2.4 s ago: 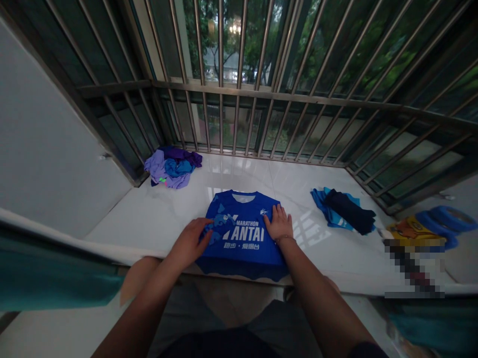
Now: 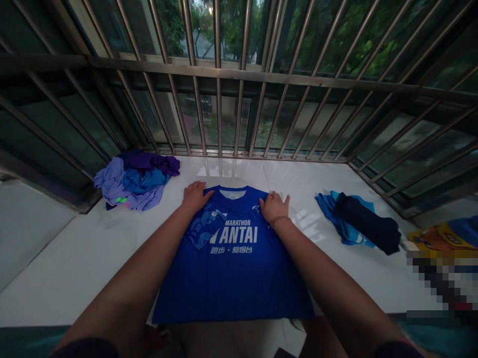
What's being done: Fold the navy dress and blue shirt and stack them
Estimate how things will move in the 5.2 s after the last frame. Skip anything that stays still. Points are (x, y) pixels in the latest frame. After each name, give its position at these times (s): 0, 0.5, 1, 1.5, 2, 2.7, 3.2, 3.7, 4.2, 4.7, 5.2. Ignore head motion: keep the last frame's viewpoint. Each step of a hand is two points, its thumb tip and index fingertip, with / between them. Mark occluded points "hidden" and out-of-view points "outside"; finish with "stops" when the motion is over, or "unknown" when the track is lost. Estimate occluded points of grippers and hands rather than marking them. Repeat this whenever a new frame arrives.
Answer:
blue marathon T-shirt: (234, 249) (235, 250) (233, 272) (235, 267) (240, 249) (242, 255) (242, 281) (239, 272) (241, 274) (240, 277) (239, 280)
left hand: (211, 190)/(205, 184) (212, 191)/(211, 191) (179, 284)/(184, 278) (198, 229)/(200, 222) (206, 183)/(201, 182) (171, 320)/(181, 296) (166, 313)/(162, 317) (173, 284)/(171, 287) (180, 299)/(173, 295) (180, 289)/(169, 299) (179, 296)/(165, 294)
right hand: (261, 199)/(267, 193) (267, 190)/(267, 191) (294, 273)/(296, 276) (276, 232)/(272, 225) (281, 189)/(279, 187) (298, 315)/(297, 287) (316, 308)/(316, 313) (307, 277)/(308, 272) (311, 325)/(313, 322) (302, 277)/(305, 272) (306, 268)/(305, 273)

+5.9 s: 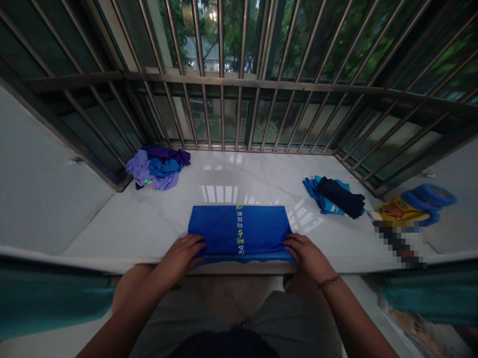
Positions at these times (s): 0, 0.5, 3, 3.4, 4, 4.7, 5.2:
blue marathon T-shirt: (240, 235) (239, 234) (236, 249) (233, 233) (235, 236) stops
left hand: (200, 257)/(206, 247) (196, 251)/(204, 249) (179, 278)/(184, 283) unknown
right hand: (286, 246)/(281, 244) (285, 239)/(284, 242) (292, 276)/(292, 286) (277, 238)/(277, 235) (281, 244)/(286, 238) (286, 250)/(292, 251) (283, 254)/(292, 252)

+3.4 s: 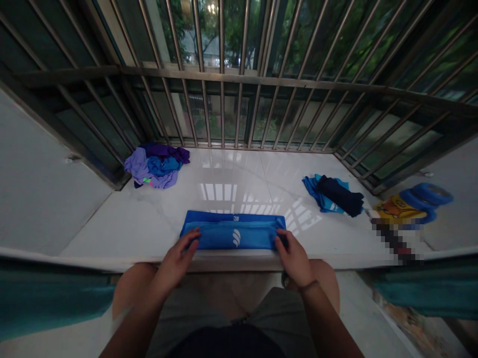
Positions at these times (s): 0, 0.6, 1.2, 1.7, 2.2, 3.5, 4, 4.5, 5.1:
blue marathon T-shirt: (235, 232) (236, 235) (238, 235) (238, 236) (241, 235) (246, 237) (290, 214) (337, 189) (336, 190)
right hand: (278, 236)/(277, 234) (281, 243)/(287, 237) (286, 248)/(292, 249) (283, 252)/(292, 250) (297, 240)/(300, 242) (240, 253)/(229, 245) unknown

